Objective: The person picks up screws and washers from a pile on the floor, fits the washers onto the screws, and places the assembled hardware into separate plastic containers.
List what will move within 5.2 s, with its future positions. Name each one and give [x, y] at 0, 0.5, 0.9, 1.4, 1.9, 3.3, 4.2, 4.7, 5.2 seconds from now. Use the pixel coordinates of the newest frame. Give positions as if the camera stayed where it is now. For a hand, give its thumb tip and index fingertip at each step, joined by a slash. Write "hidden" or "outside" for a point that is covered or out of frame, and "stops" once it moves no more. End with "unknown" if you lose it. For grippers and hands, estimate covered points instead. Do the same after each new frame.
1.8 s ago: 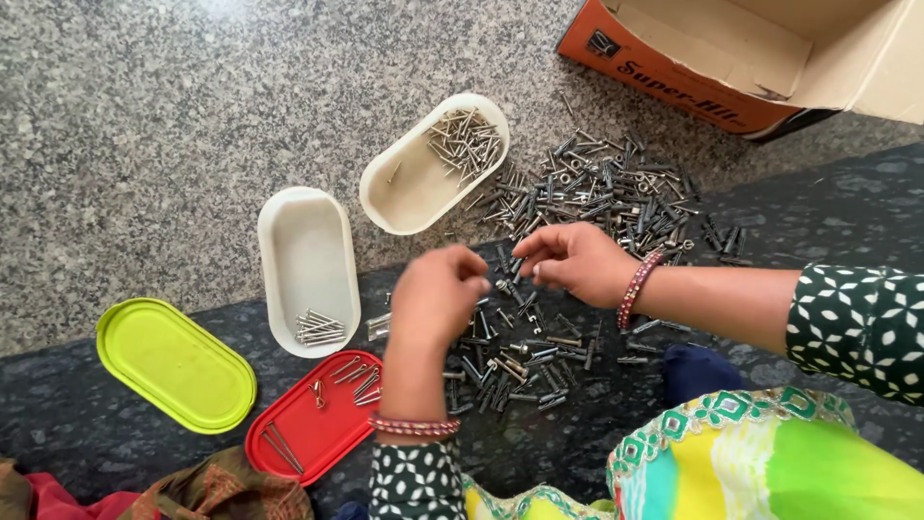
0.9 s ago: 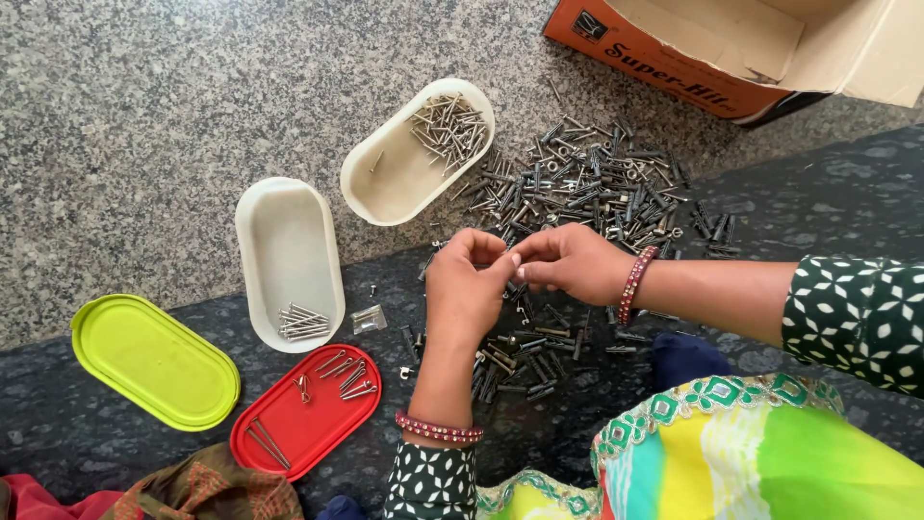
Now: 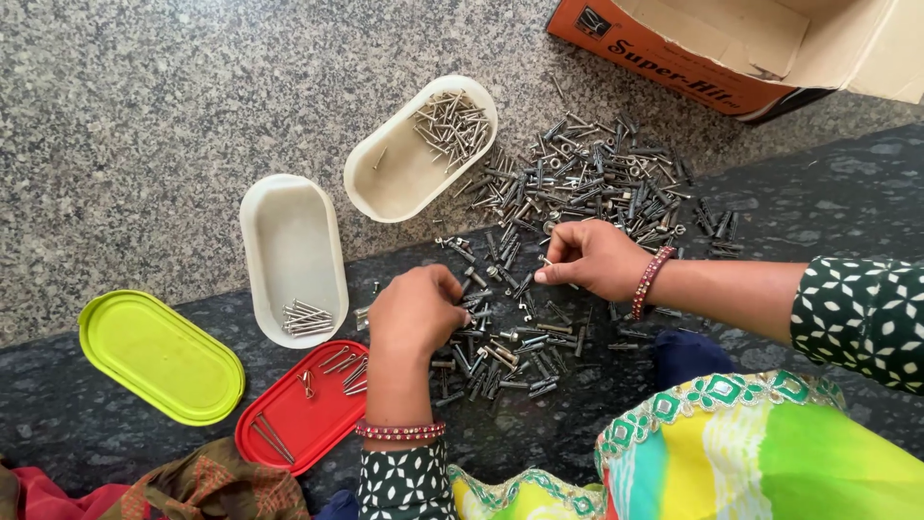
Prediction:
thin silver screw: [546, 261] [549, 251] [560, 242] [563, 244] [570, 235] [497, 94] hidden hidden hidden
left hand: [462, 317]/[453, 296] [504, 277]/[514, 238] [492, 252]/[484, 244] [502, 272]/[485, 264] [497, 241]/[487, 241] [451, 133]/[422, 122] [420, 141]/[420, 118] [466, 229]/[470, 193] [448, 227]/[437, 198]
right hand: [540, 278]/[560, 271] [551, 261]/[555, 260] [560, 252]/[552, 242] [563, 257]/[554, 244] [570, 250]/[562, 227] [498, 107]/[499, 87] [527, 153]/[514, 135] [533, 216]/[505, 193] [564, 251]/[543, 237]

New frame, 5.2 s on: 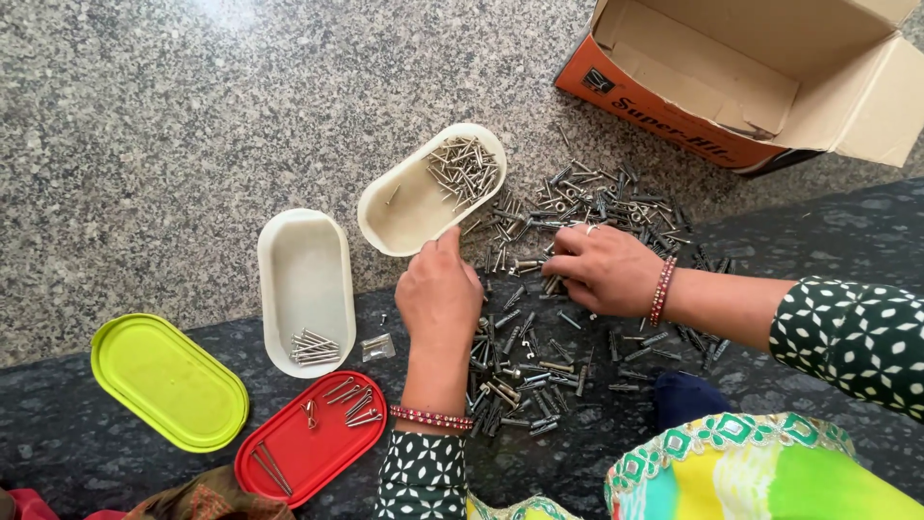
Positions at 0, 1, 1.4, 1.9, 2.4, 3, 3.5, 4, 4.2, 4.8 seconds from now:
thin silver screw: hidden [502, 262] [495, 257] [486, 251] [471, 230] [460, 180] hidden hidden hidden hidden
left hand: [460, 261]/[451, 233] [497, 264]/[494, 261] [491, 261]/[498, 249] [482, 263]/[466, 235] [468, 241]/[452, 225] [468, 180]/[458, 160] [399, 204]/[397, 182] [427, 187]/[422, 145] [444, 183]/[439, 142] [465, 252]/[470, 251]
right hand: [572, 287]/[551, 273] [562, 291]/[539, 267] [556, 284]/[541, 266] [526, 264]/[508, 255] [515, 272]/[511, 261] [504, 156]/[502, 149] [516, 188]/[511, 184] [520, 197]/[510, 172] [518, 198]/[511, 174] [525, 220]/[520, 210]

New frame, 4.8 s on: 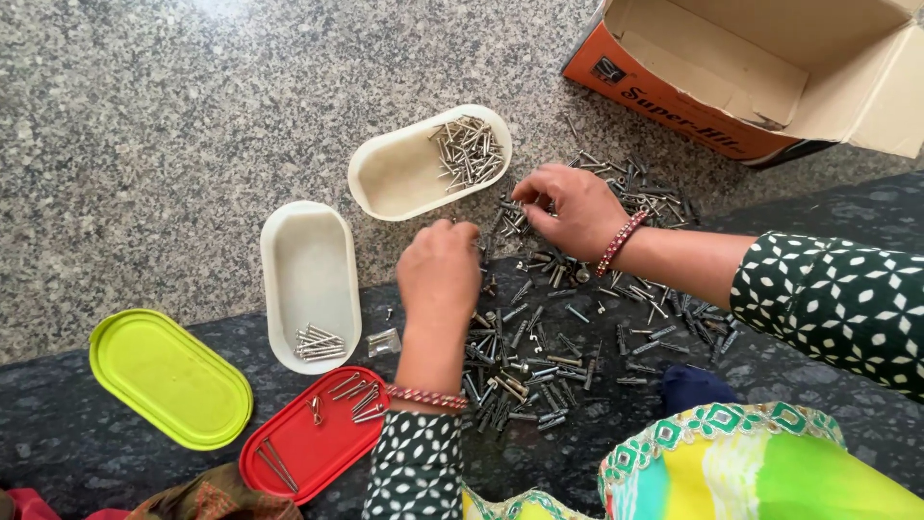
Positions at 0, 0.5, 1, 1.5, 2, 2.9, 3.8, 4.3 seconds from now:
thin silver screw: hidden hidden hidden [520, 262] [526, 254] [480, 197] hidden hidden
thin silver screw: hidden hidden hidden hidden hidden [535, 236] [503, 156] hidden
left hand: [466, 242]/[471, 241] [495, 255]/[487, 248] [511, 265]/[513, 264] [520, 272]/[504, 271] [525, 262]/[513, 267] [476, 205]/[478, 214] [452, 152]/[443, 157] [453, 170]/[458, 157]
right hand: [526, 210]/[521, 200] [560, 246]/[560, 236] [580, 281]/[574, 252] [573, 279]/[574, 266] [562, 267]/[557, 254] [546, 245]/[550, 240] [510, 160]/[516, 155] [541, 168]/[536, 158]

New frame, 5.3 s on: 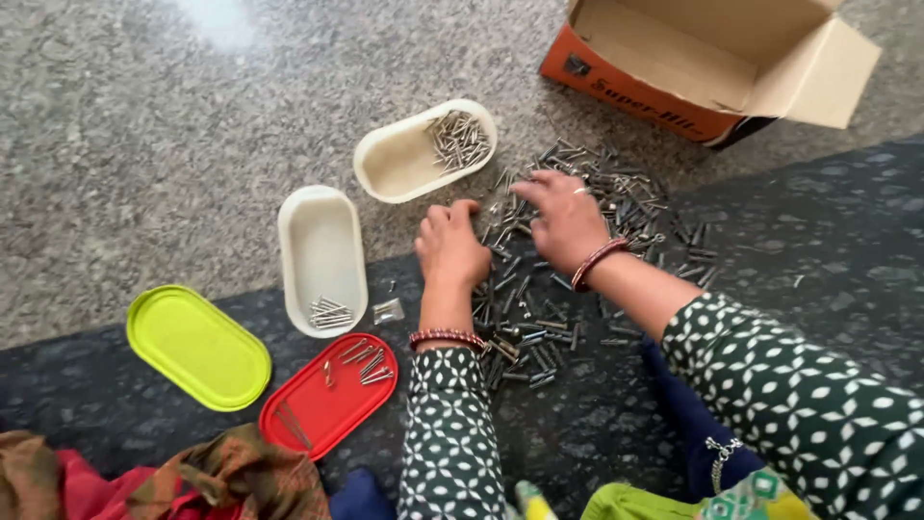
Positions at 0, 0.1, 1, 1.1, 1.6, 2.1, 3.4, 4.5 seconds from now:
thin silver screw: hidden hidden [501, 236] [502, 235] [495, 207] [499, 173] hidden hidden
left hand: [470, 247]/[471, 210] [469, 248]/[478, 212] [494, 229]/[474, 224] [495, 233]/[475, 228] [491, 209]/[479, 214] [495, 175]/[492, 172] [494, 186]/[496, 179] [498, 178]/[492, 173]
right hand: [540, 224]/[517, 189] [536, 244]/[500, 212] [522, 239]/[513, 226] [514, 238]/[507, 225] [510, 220]/[509, 210] [506, 183]/[498, 183] [545, 186]/[538, 166] [529, 173]/[523, 158]

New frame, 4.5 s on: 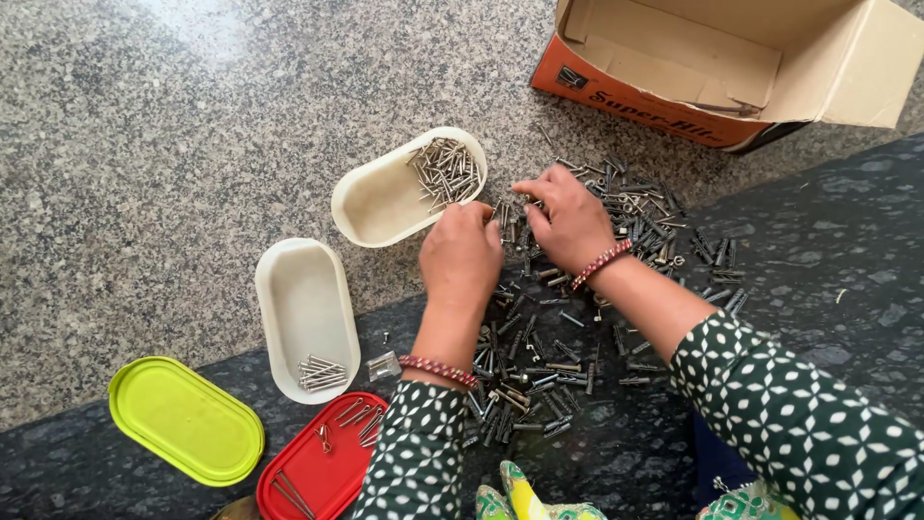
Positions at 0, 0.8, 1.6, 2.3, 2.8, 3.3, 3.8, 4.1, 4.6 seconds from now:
left hand: [495, 221]/[487, 214] [490, 215]/[491, 217] [496, 226]/[481, 236] [434, 142]/[416, 147] [419, 180]/[414, 184] [421, 185]/[414, 188] [496, 207]/[496, 200] [527, 216]/[524, 195] [528, 277]/[528, 274]
right hand: [529, 210]/[520, 193] [529, 200]/[527, 191] [503, 221]/[518, 219] [495, 215]/[507, 212] [448, 141]/[455, 143] [476, 138]/[478, 131] [554, 139]/[554, 129] [568, 146]/[567, 135] [541, 161]/[535, 148]

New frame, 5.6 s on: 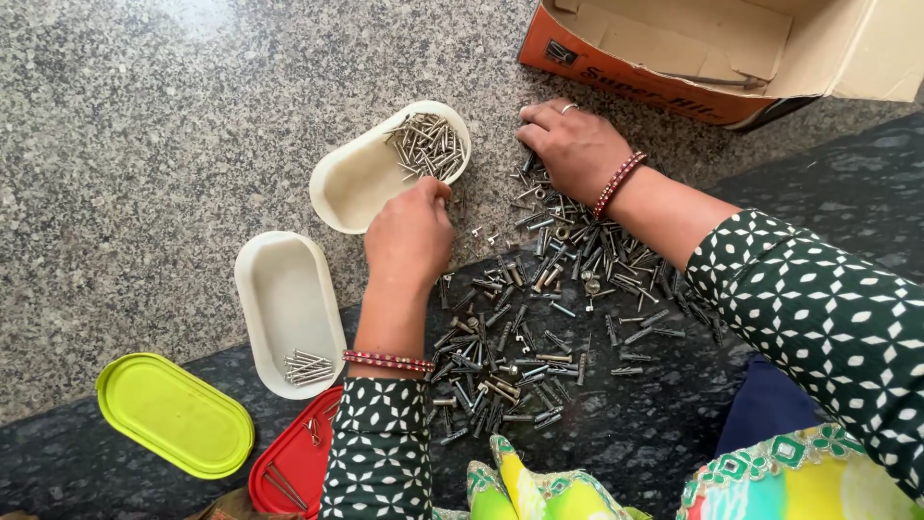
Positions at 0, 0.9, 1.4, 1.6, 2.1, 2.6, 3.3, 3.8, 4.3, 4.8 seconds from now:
thin silver screw: hidden hidden hidden hidden [547, 156] [528, 158] [517, 170] [505, 177] hidden hidden
small dark screw: hidden hidden hidden hidden hidden hidden hidden [493, 204] [487, 189] [457, 151]
left hand: [438, 199]/[443, 197] [450, 208]/[437, 197] [460, 211]/[445, 199] [471, 206]/[456, 192] [490, 184]/[496, 169] [500, 187]/[495, 182] [474, 207]/[482, 200] [483, 204]/[473, 192] [487, 198]/[477, 197] [449, 154]/[446, 153]
right hand: [549, 143]/[527, 131] [543, 151]/[521, 142] [542, 190]/[518, 174] [546, 178]/[524, 165] [554, 151]/[555, 126] [541, 150]/[541, 144] [524, 170]/[519, 157] [505, 185]/[510, 161] [500, 199]/[481, 155] [492, 188]/[482, 146]

